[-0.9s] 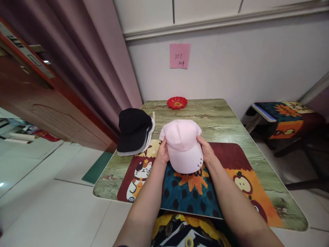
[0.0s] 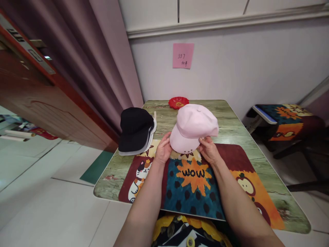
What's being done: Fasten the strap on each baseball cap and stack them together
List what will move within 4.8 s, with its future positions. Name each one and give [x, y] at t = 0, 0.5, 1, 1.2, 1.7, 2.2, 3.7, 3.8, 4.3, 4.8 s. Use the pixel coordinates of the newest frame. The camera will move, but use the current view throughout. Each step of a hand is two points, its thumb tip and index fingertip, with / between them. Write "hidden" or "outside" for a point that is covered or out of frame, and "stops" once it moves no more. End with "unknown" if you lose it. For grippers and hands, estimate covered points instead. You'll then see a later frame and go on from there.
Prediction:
pink baseball cap: [193, 128] [190, 132] [188, 137] [182, 133] [187, 135] [185, 136] [186, 135] [187, 135] [184, 134] [183, 132]
left hand: [170, 139]/[170, 133] [167, 136]/[172, 133] [176, 142]/[173, 137] [171, 140]/[168, 137] [177, 143]/[176, 150] [175, 146]/[173, 131] [179, 144]/[181, 142] [183, 146]/[186, 143] [184, 136]/[183, 138] [184, 138]/[183, 139]

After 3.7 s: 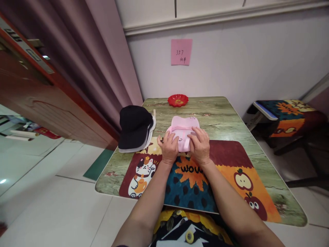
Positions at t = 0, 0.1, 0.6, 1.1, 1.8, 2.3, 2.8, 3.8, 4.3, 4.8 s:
left hand: [177, 141]/[180, 139] [181, 143]/[184, 140] [182, 133]/[181, 135] [182, 135]/[181, 136] [185, 138]/[185, 134] [183, 137]/[184, 132] [182, 134]/[182, 130] [183, 137]/[183, 133] stops
right hand: [190, 139]/[187, 138] [191, 141]/[185, 139] [194, 132]/[192, 133] [185, 134]/[186, 138] [186, 133]/[188, 138] [186, 133]/[186, 137] [186, 132]/[186, 136] [185, 134]/[186, 139] stops

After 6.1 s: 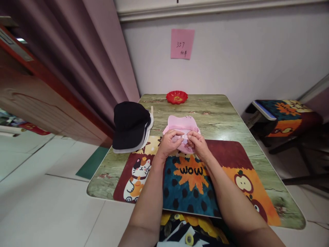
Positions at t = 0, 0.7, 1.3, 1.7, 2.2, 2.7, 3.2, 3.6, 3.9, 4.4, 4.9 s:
left hand: [182, 139]/[184, 136] [183, 141]/[185, 136] [182, 141]/[184, 138] [183, 139]/[182, 141] [177, 137]/[178, 140] [181, 141]/[182, 139] [173, 138]/[175, 137] [179, 141]/[178, 139] [182, 140]/[181, 141] [175, 138]/[175, 139] [178, 141]/[177, 142]
right hand: [187, 136]/[188, 139] [187, 137]/[187, 139] [185, 138]/[184, 139] [185, 139]/[184, 139] [183, 143]/[181, 137] [183, 143]/[181, 132] [190, 140]/[191, 141] [184, 145]/[183, 135] [182, 142]/[181, 138] [179, 144]/[179, 137] [182, 142]/[178, 137]

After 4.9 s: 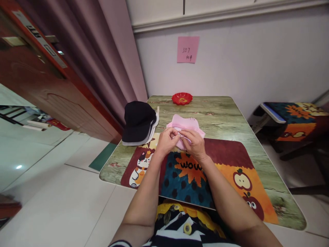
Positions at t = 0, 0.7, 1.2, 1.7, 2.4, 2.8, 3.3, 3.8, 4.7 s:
left hand: [179, 136]/[178, 137] [181, 140]/[183, 135] [184, 139]/[186, 134] [184, 138]/[185, 134] [184, 139]/[186, 135] stops
right hand: [183, 137]/[179, 132] [186, 138]/[184, 137] [187, 134]/[188, 137] [190, 132]/[189, 137] [187, 134]/[190, 137] [187, 135]/[190, 137] [187, 134]/[191, 137] [187, 135]/[190, 138] [186, 137]/[187, 138]

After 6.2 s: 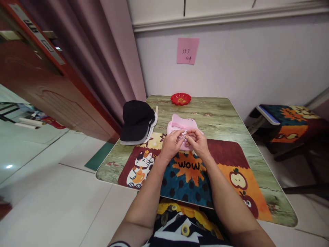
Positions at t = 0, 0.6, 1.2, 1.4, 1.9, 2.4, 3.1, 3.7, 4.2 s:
left hand: [183, 139]/[185, 133] [177, 136]/[178, 132] [184, 138]/[182, 139] [185, 138]/[182, 140] [184, 138]/[180, 141] [179, 138]/[178, 139] [179, 136]/[182, 136] [179, 136]/[182, 134] [180, 135]/[181, 132]

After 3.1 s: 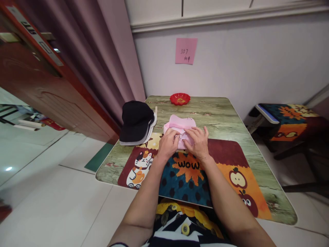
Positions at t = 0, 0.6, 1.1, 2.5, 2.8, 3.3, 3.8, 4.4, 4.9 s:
left hand: [179, 136]/[182, 136] [178, 136]/[181, 134] [180, 135]/[180, 132] [180, 137]/[183, 132] [178, 137]/[177, 140] [175, 133]/[175, 137] [174, 132]/[175, 132] [173, 131]/[175, 127] [171, 132]/[170, 132]
right hand: [184, 139]/[184, 131] [189, 136]/[187, 138] [183, 139]/[183, 134] [183, 139]/[182, 133] [190, 136]/[189, 137] [180, 141]/[181, 137] [186, 144]/[184, 145] [198, 133]/[195, 129] [193, 134]/[196, 136]

